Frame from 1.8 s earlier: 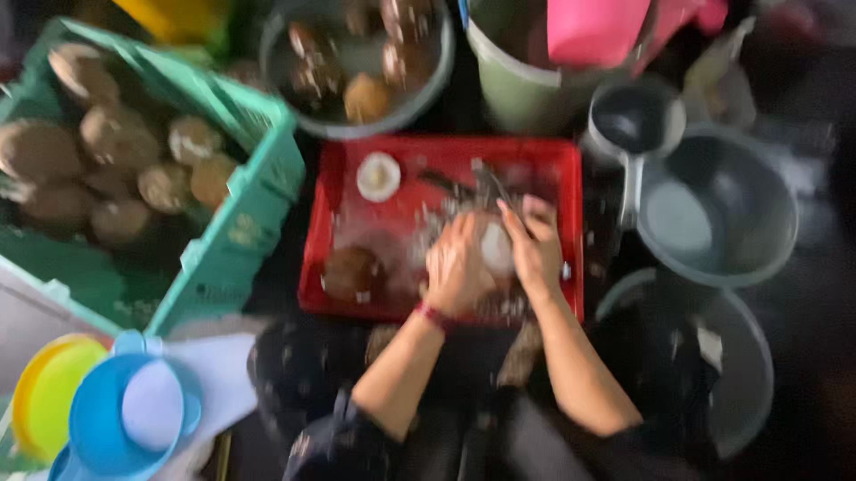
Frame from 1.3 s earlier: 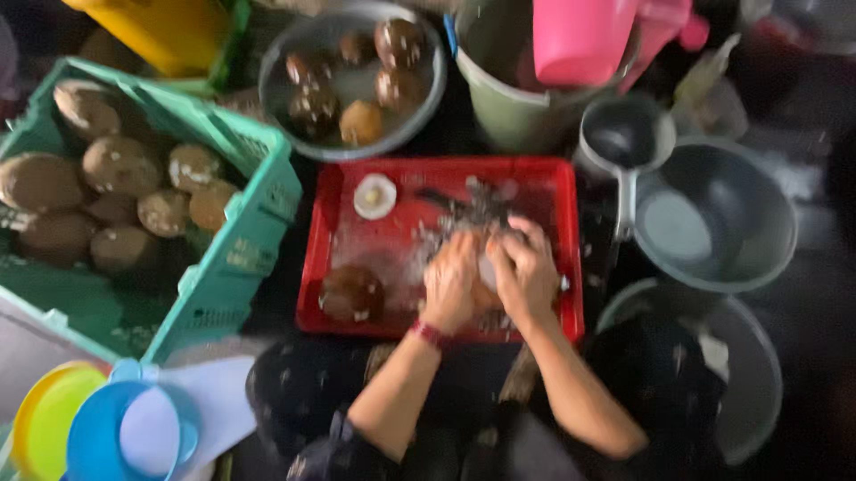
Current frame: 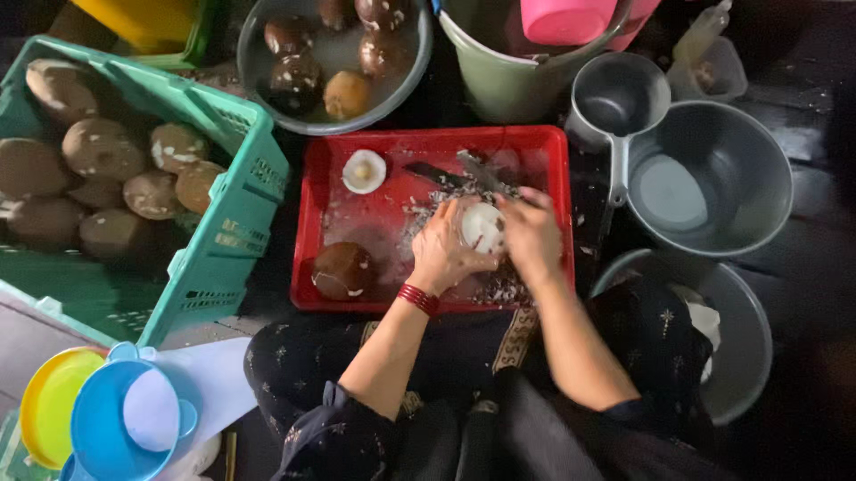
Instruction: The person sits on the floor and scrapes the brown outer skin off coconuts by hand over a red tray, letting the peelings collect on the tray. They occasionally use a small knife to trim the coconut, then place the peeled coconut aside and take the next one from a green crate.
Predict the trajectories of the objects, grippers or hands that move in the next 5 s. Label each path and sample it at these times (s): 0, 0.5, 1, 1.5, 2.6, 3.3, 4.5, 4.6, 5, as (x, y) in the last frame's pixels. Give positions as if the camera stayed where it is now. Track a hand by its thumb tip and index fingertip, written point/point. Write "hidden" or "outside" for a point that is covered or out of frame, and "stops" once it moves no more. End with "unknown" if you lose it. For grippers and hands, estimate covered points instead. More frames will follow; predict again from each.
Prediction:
partly peeled white coconut: (480, 228) (479, 230) (471, 237) (466, 241) (477, 249) (475, 240) (458, 258) (466, 260) (454, 257)
small metal peeler: (500, 194) (497, 198) (496, 186) (455, 232) (502, 197) (484, 190) hidden hidden hidden
left hand: (499, 257)/(472, 204) (499, 256)/(476, 209) (486, 276)/(447, 210) (492, 259)/(481, 206) (485, 272)/(480, 212) (488, 264)/(471, 214) (465, 266)/(452, 228) (478, 288)/(463, 226) (477, 283)/(448, 218)
right hand: (499, 213)/(502, 205) (501, 209)/(499, 199) (506, 208)/(494, 202) (484, 230)/(483, 219) (504, 212)/(494, 212) (484, 213)/(481, 210) (472, 230)/(469, 220) stops

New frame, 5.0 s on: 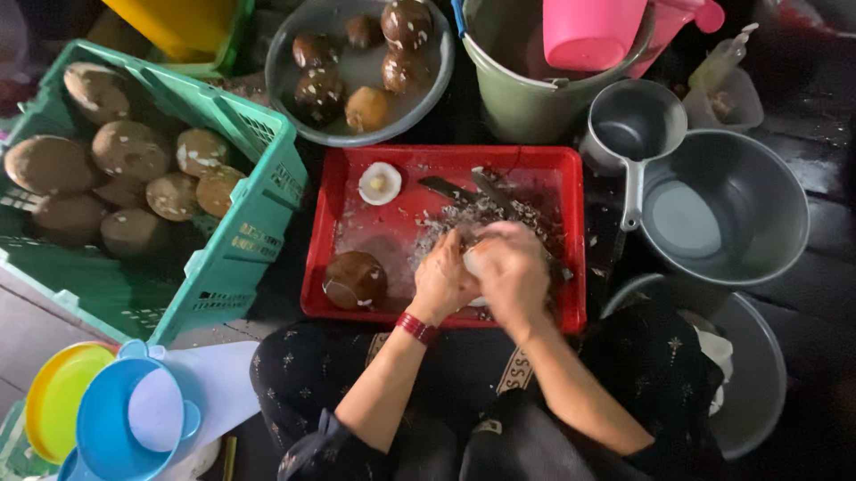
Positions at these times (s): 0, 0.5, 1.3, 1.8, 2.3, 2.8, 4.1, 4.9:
partly peeled white coconut: (475, 263) (478, 262) (483, 263) (495, 266) (477, 263) (491, 264) (485, 270) (480, 264)
left hand: (496, 290)/(471, 225) (498, 271)/(481, 229) (496, 286)/(486, 228) (486, 288)/(481, 215) (492, 272)/(477, 223) (488, 288)/(483, 230) (494, 300)/(483, 239) (490, 300)/(482, 234)

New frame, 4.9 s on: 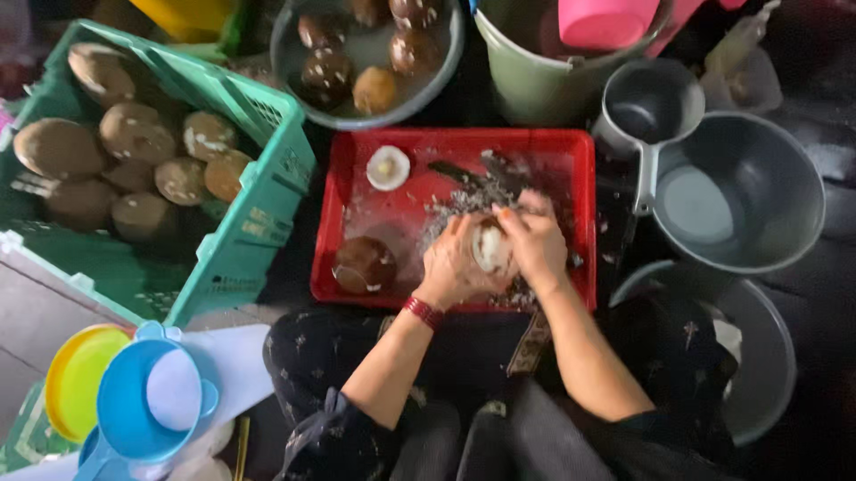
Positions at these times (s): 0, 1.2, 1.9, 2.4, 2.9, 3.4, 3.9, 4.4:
small metal peeler: hidden hidden (486, 204) (498, 197) (505, 200) (494, 196) hidden hidden
left hand: (498, 284)/(490, 219) (502, 263)/(492, 218) (502, 263)/(481, 216) (499, 278)/(482, 217) (494, 280)/(493, 209) (495, 268)/(479, 217) (492, 259)/(476, 218) (497, 265)/(474, 200)
right hand: (501, 224)/(504, 226) (499, 236)/(498, 218) (496, 223)/(496, 220) (494, 216)/(486, 218) (507, 213)/(497, 214) (496, 222)/(486, 220) (490, 224)/(489, 217) (504, 220)/(502, 210)

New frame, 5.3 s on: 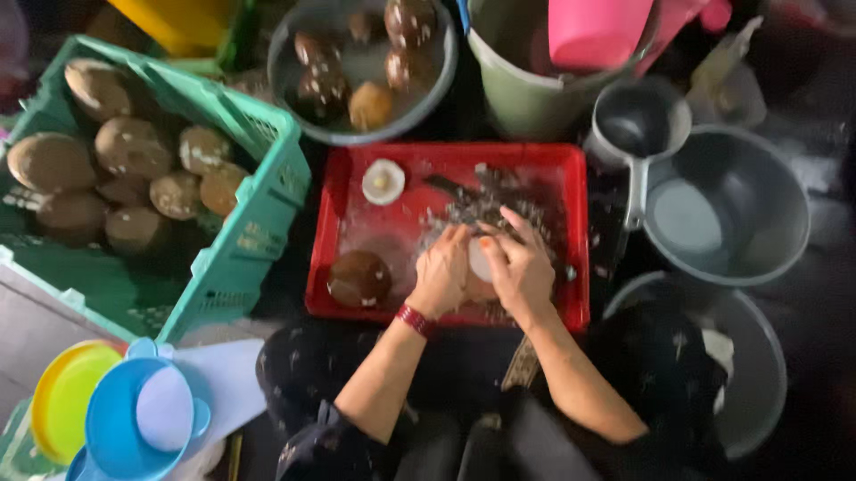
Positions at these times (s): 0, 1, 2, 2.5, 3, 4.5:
small metal peeler: (487, 228) hidden hidden (491, 225) (510, 211) (511, 205)
left hand: (482, 279)/(472, 234) (498, 286)/(485, 231) (497, 285)/(485, 232) (497, 281)/(481, 235) (495, 287)/(484, 228) (495, 289)/(468, 226)
right hand: (494, 241)/(488, 229) (494, 231)/(485, 232) (494, 239)/(492, 230) (494, 240)/(493, 229) (499, 232)/(498, 229) (516, 225)/(504, 228)

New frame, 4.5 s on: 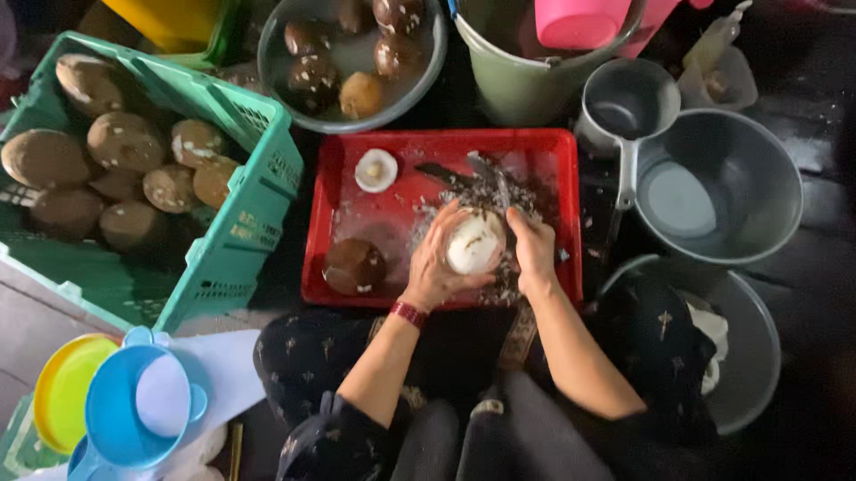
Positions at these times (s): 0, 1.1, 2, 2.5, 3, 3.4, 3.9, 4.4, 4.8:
small metal peeler: (504, 192) (490, 195) (502, 192) (509, 191) (521, 188) (468, 217) (498, 200) (514, 194) (491, 194)
left hand: (489, 276)/(461, 214) (496, 259)/(473, 208) (497, 255)/(483, 204) (498, 265)/(481, 209) (494, 266)/(486, 218) (495, 249)/(487, 200) (500, 277)/(486, 214) (496, 267)/(486, 225) (475, 283)/(466, 206)
right hand: (509, 212)/(498, 215) (490, 215)/(487, 216) (493, 227)/(494, 217) (500, 218)/(502, 212) (516, 213)/(504, 207) (489, 228)/(490, 210) (496, 220)/(488, 218) (510, 215)/(499, 211) (499, 216)/(492, 211)

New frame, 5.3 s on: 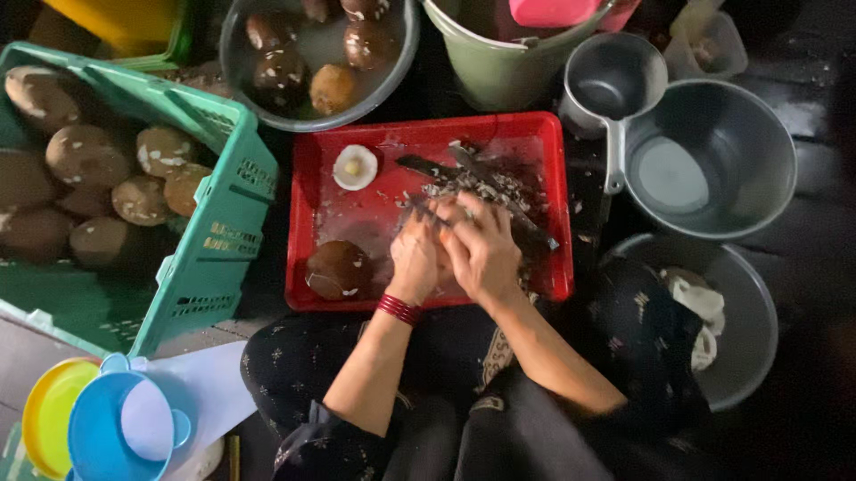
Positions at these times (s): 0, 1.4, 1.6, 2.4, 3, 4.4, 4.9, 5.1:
partly peeled white coconut: (441, 243) (457, 224) (447, 236) (462, 219) (458, 217) (381, 206) (388, 202) (388, 195)
small metal peeler: (431, 216) hidden (440, 207) (486, 182) (487, 171) hidden hidden hidden
knife with wrapped handle: (481, 172) (481, 172) (481, 172) (481, 172) (481, 172) (495, 167) (456, 172) (405, 217)
left hand: (459, 244)/(443, 197) (475, 244)/(453, 193) (477, 246)/(454, 193) (480, 253)/(453, 194) (490, 236)/(449, 187) (331, 217)/(382, 187) (343, 205)/(380, 182) (346, 198)/(382, 177)
right hand: (451, 213)/(456, 197) (478, 206)/(472, 204) (473, 208)/(470, 198) (484, 198)/(480, 198) (481, 196)/(473, 190) (516, 212)/(524, 180) (480, 236)/(484, 191) (450, 258)/(451, 243)

